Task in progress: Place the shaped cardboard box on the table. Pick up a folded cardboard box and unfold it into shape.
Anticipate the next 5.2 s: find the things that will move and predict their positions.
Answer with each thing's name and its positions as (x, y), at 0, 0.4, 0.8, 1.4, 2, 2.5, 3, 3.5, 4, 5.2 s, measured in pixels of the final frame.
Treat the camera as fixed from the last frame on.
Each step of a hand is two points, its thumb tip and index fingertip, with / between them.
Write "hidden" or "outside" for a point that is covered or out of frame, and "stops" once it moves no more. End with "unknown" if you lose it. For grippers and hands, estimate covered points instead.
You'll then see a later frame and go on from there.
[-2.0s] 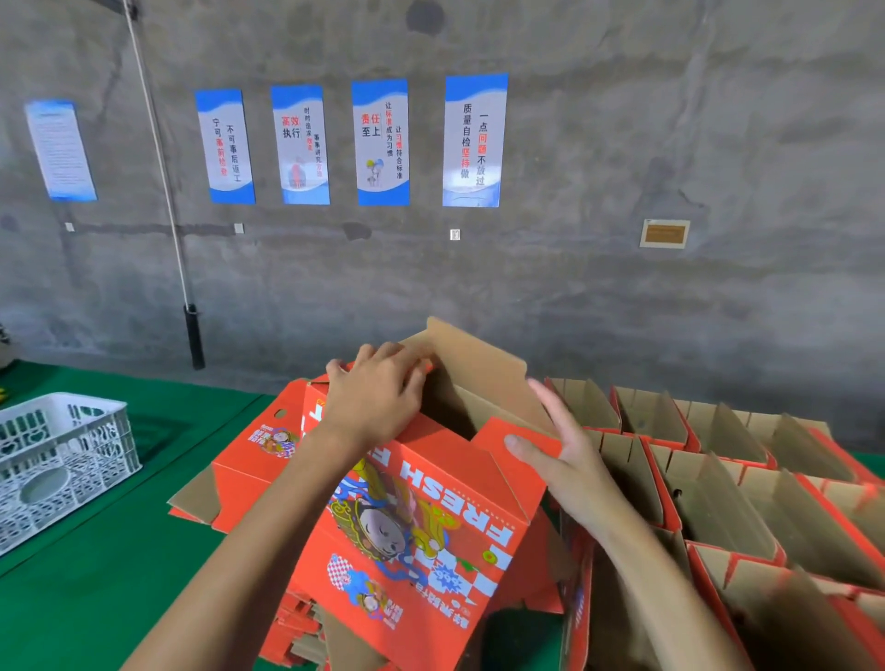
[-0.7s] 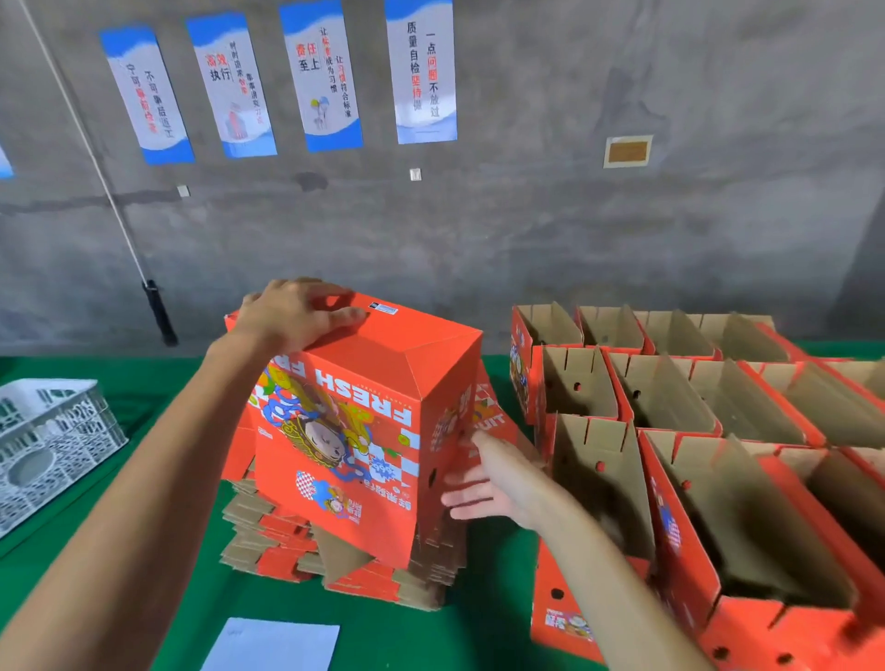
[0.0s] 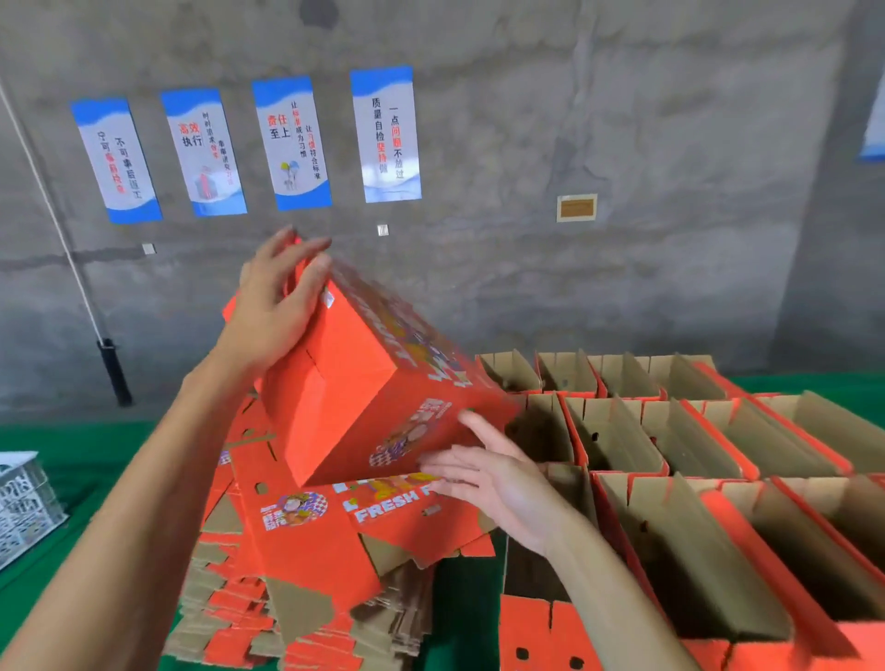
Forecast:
orange Fresh Fruit cardboard box: (366, 374) (692, 356) outside outside outside hidden hidden hidden hidden hidden
orange Fresh Fruit cardboard box: (353, 515) (353, 515) (353, 515) (353, 515) (353, 515) (350, 488) (353, 496) (348, 474) (333, 387) (315, 421)
left hand: (325, 258)/(331, 248) (608, 389)/(603, 356) outside outside (498, 467)/(495, 451) (324, 553)/(288, 506) (279, 540)/(297, 514) (262, 491)/(283, 467) (200, 426)/(203, 429) (247, 348)/(223, 373)
right hand: (446, 456)/(451, 417) (671, 458)/(677, 433) outside outside (574, 481)/(596, 446) (408, 528)/(434, 501) (449, 520)/(467, 525) (452, 480)/(453, 493) (467, 366)/(503, 343) (436, 348)/(432, 351)

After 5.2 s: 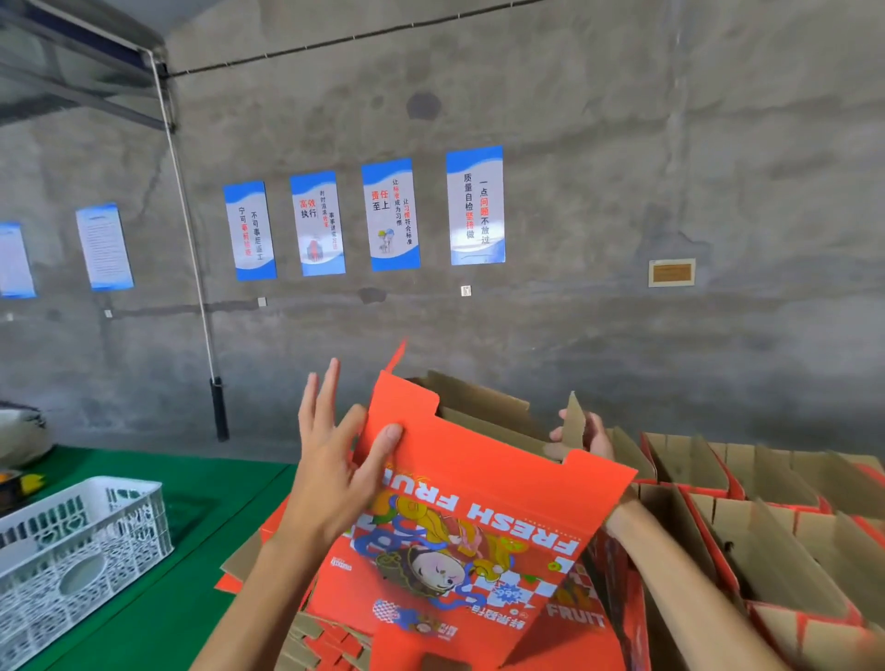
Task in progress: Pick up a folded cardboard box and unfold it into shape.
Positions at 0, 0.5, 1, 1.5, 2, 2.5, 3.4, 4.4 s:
orange Fresh Fruit cardboard box: (463, 519) (444, 522) (427, 521) (423, 534) (425, 528) (413, 531) (423, 430) outside
left hand: (392, 427)/(364, 449) (367, 432)/(335, 392) (411, 447)/(403, 443) (382, 449)/(374, 433) (387, 440)/(393, 426) (364, 437)/(375, 423) (379, 408)/(385, 384) outside
right hand: (565, 434)/(563, 439) (566, 431)/(548, 437) (535, 396)/(497, 398) (475, 432)/(463, 437) (524, 400)/(517, 408) (528, 538)/(525, 546) (534, 496)/(526, 451) outside

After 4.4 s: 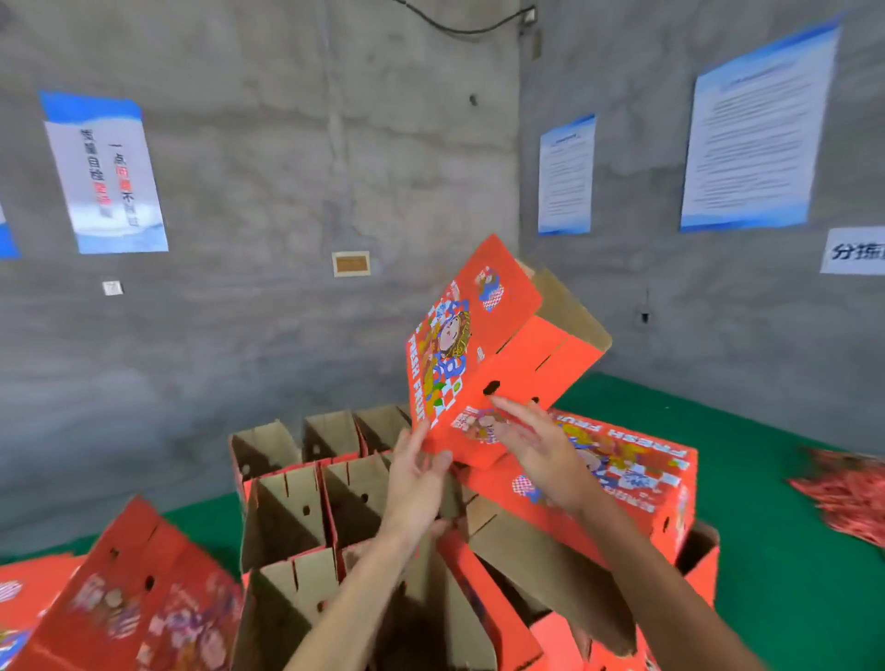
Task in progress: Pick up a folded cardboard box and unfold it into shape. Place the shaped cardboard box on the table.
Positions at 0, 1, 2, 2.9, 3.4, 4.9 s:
orange Fresh Fruit cardboard box: (495, 360) (380, 414) stops
orange Fresh Fruit cardboard box: (135, 606) (109, 666) outside outside outside outside
left hand: (448, 459)/(437, 421) (92, 580)/(85, 562) outside outside outside outside
right hand: (487, 428)/(481, 403) (222, 561)/(216, 541) outside/(19, 636) outside (103, 433)/(84, 489) outside

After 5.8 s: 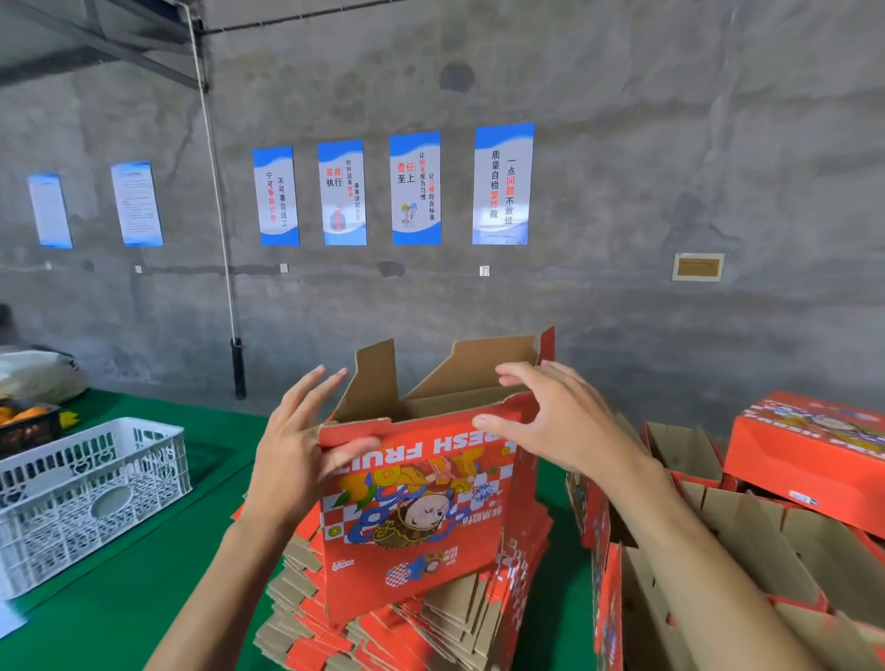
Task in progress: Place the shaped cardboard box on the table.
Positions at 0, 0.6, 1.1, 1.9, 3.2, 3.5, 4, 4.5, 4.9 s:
orange Fresh Fruit cardboard box: (429, 484) (447, 490) (463, 495) (478, 489) (439, 510) (436, 511) (439, 510) (433, 507) (467, 450)
left hand: (377, 438)/(348, 374) (360, 409)/(350, 393) (388, 412)/(375, 393) (405, 422)/(392, 361) (386, 422)/(378, 429) (389, 421)/(383, 429) (386, 416)/(398, 406) (374, 419)/(389, 402) (396, 371)/(401, 355)
right hand: (477, 420)/(497, 368) (528, 407)/(551, 438) (564, 437)/(579, 415) (591, 410)/(603, 348) (496, 418)/(470, 423) (462, 457)/(472, 405) (550, 435)/(538, 451) (523, 490)/(513, 551) (569, 465)/(544, 475)

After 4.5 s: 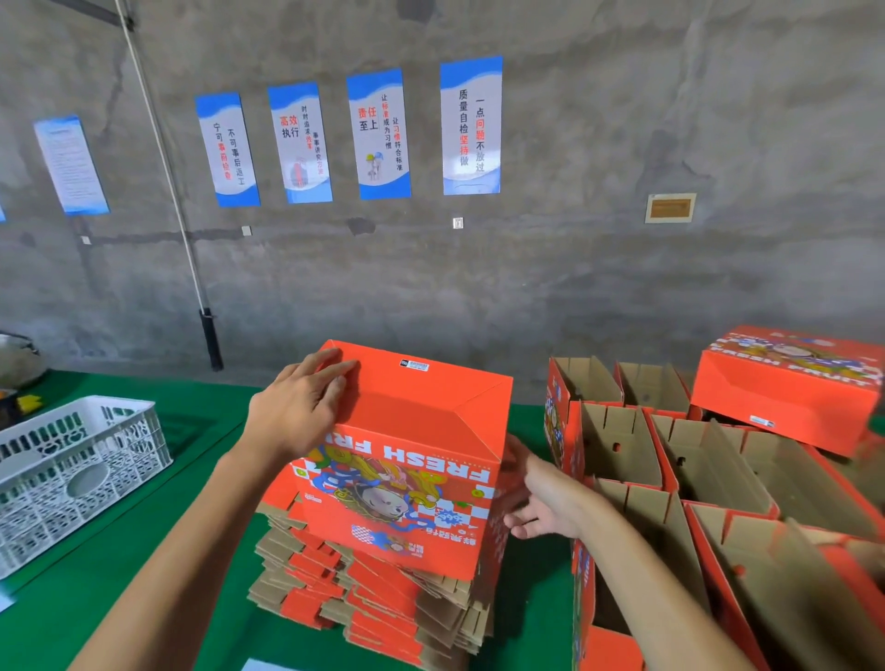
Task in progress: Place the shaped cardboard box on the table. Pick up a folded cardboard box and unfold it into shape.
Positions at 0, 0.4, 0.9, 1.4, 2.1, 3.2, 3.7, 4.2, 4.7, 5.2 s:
orange Fresh Fruit cardboard box: (408, 457) (433, 399) (726, 369) (769, 412) (729, 417) (746, 430) stops
orange Fresh Fruit cardboard box: hidden hidden (407, 446) (407, 446) (407, 446) (407, 446) (373, 450) (371, 438) (393, 415) (401, 406)
left hand: (341, 375)/(356, 357) (357, 322)/(362, 306) (656, 398)/(622, 366) (712, 426)/(699, 404) (709, 423)/(688, 395) (509, 431)/(506, 414) (306, 476)/(277, 450) (282, 483)/(278, 480) (267, 449)/(274, 432) (262, 435)/(250, 427)
right hand: (497, 434)/(490, 492) (541, 406)/(518, 417) (724, 450)/(726, 431) (799, 466)/(802, 443) (753, 449)/(760, 429) (574, 447)/(578, 420) (459, 531)/(466, 511) (466, 496)/(482, 463) (496, 430)/(508, 424) (520, 396)/(534, 385)

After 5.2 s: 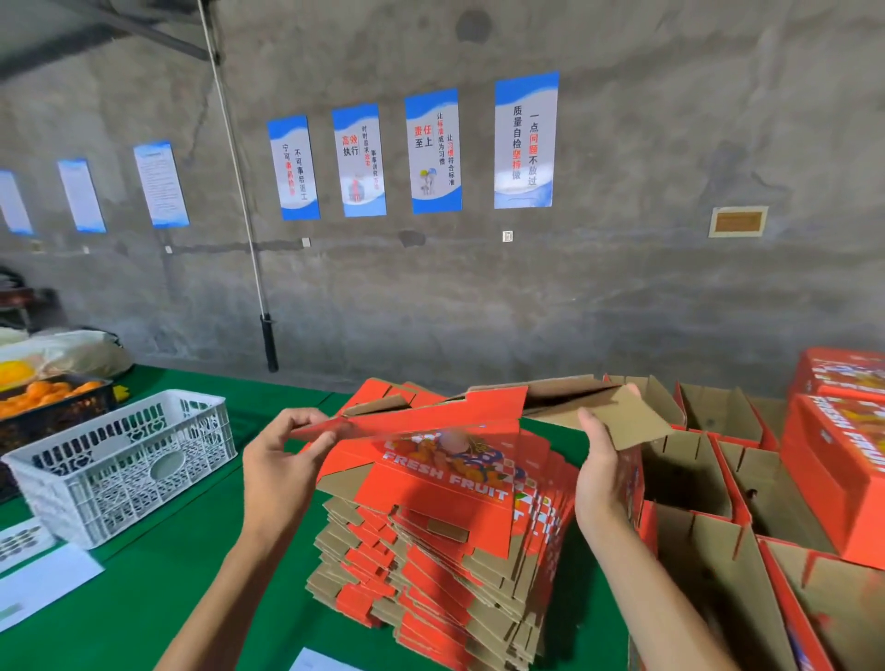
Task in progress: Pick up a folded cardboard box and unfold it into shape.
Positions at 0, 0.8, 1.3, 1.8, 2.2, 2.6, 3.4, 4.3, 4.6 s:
orange Fresh Fruit cardboard box: (463, 415) (445, 458) (447, 448) (448, 438) (439, 446) (442, 450) (446, 454) (503, 366) (761, 347)
left hand: (339, 434)/(330, 425) (375, 394)/(337, 339) (387, 386)/(360, 371) (416, 387)/(430, 356) (386, 361)/(391, 348) (415, 365)/(417, 377) (422, 386)/(425, 364) (474, 320)/(471, 310) (671, 366)/(640, 319)
right hand: (585, 412)/(600, 402) (547, 393)/(557, 355) (541, 378)/(556, 343) (513, 378)/(513, 345) (479, 392)/(476, 371) (469, 406)/(487, 387) (540, 422)/(530, 455) (581, 462)/(583, 416) (711, 453)/(726, 389)

